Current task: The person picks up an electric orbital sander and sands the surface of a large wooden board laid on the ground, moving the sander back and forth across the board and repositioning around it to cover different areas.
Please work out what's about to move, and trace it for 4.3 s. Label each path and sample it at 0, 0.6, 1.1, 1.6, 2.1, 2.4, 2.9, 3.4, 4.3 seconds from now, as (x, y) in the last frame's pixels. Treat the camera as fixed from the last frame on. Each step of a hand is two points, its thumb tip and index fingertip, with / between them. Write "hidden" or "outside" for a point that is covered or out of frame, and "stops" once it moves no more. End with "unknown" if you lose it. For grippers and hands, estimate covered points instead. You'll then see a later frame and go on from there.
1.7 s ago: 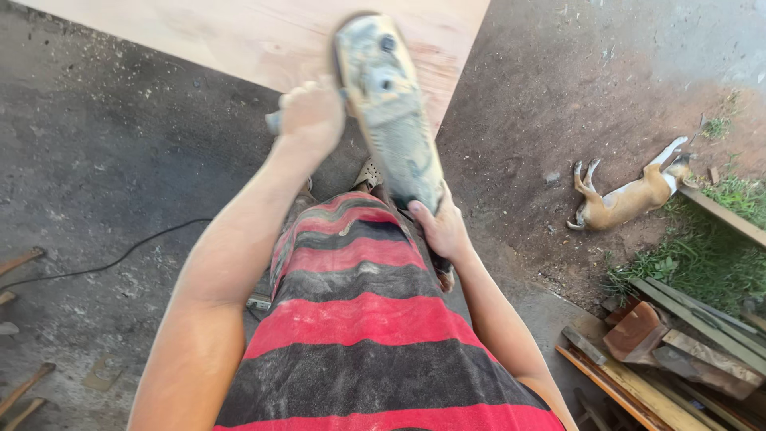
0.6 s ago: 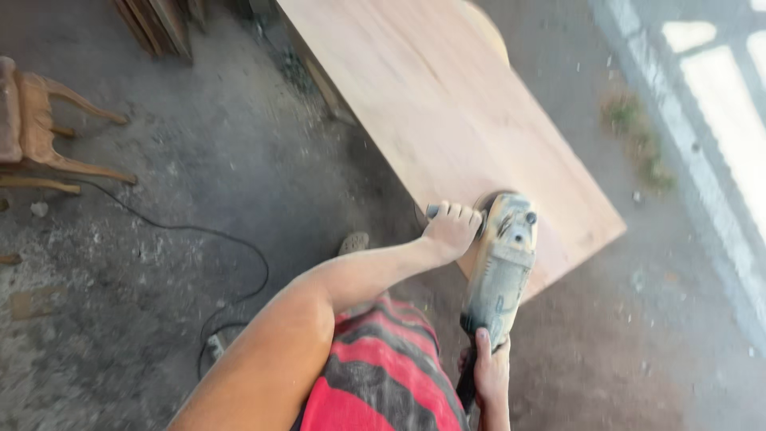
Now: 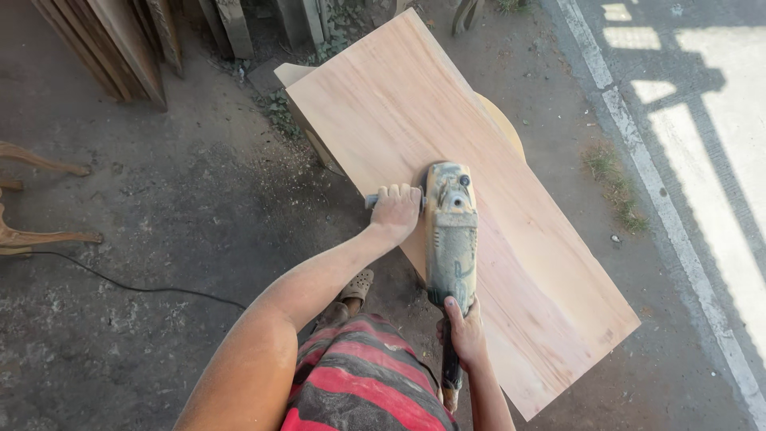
dusty electric disc sander: (452, 237) (460, 238) (494, 294) (491, 310) (502, 350) (525, 389) (503, 358) (499, 388) (511, 398)
left hand: (418, 197)/(411, 196) (422, 198)/(417, 194) (458, 252)/(452, 248) (464, 266)/(460, 260) (479, 299)/(474, 296) (505, 337)/(496, 331) (488, 311)/(484, 304) (482, 338)/(479, 330) (501, 344)/(500, 337)
right hand: (448, 298)/(461, 292) (456, 303)/(486, 294) (486, 366)/(506, 355) (470, 381)/(494, 374) (481, 421)/(503, 418) outside (476, 425)/(499, 428) outside outside

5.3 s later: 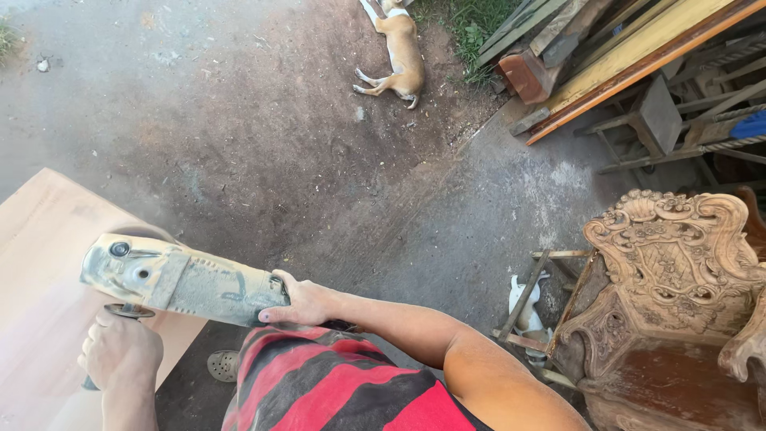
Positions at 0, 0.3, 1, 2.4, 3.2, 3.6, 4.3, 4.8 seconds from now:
dusty electric disc sander: (180, 281) (193, 302) (213, 314) (249, 281) (197, 292) (126, 349) outside outside
left hand: (135, 320)/(107, 317) (146, 343)/(140, 337) (163, 354)/(145, 352) (193, 321)/(191, 323) (144, 343)/(138, 348) (72, 420)/(75, 424) outside outside
right hand: (262, 319)/(278, 268) (280, 333)/(288, 283) (291, 341)/(294, 292) (323, 314)/(324, 283) (285, 302)/(279, 277) (215, 328)/(204, 295) outside/(105, 399) outside

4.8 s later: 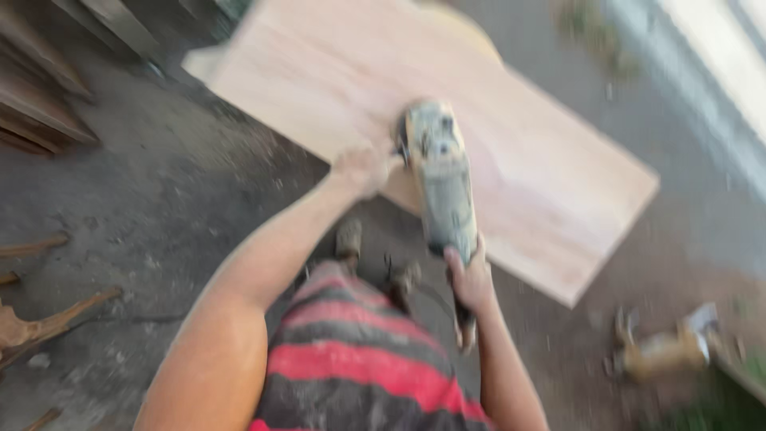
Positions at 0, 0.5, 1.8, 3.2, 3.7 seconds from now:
dusty electric disc sander: (442, 180) (520, 261) (573, 307) (481, 218) (478, 210)
left hand: (405, 163)/(389, 147) (491, 239)/(469, 228) (546, 277)/(542, 255) (450, 175)/(448, 175) (434, 170)/(437, 157)
right hand: (445, 251)/(478, 230) (507, 328)/(526, 320) (551, 383)/(565, 378) (451, 292)/(480, 297) (447, 294)/(468, 278)

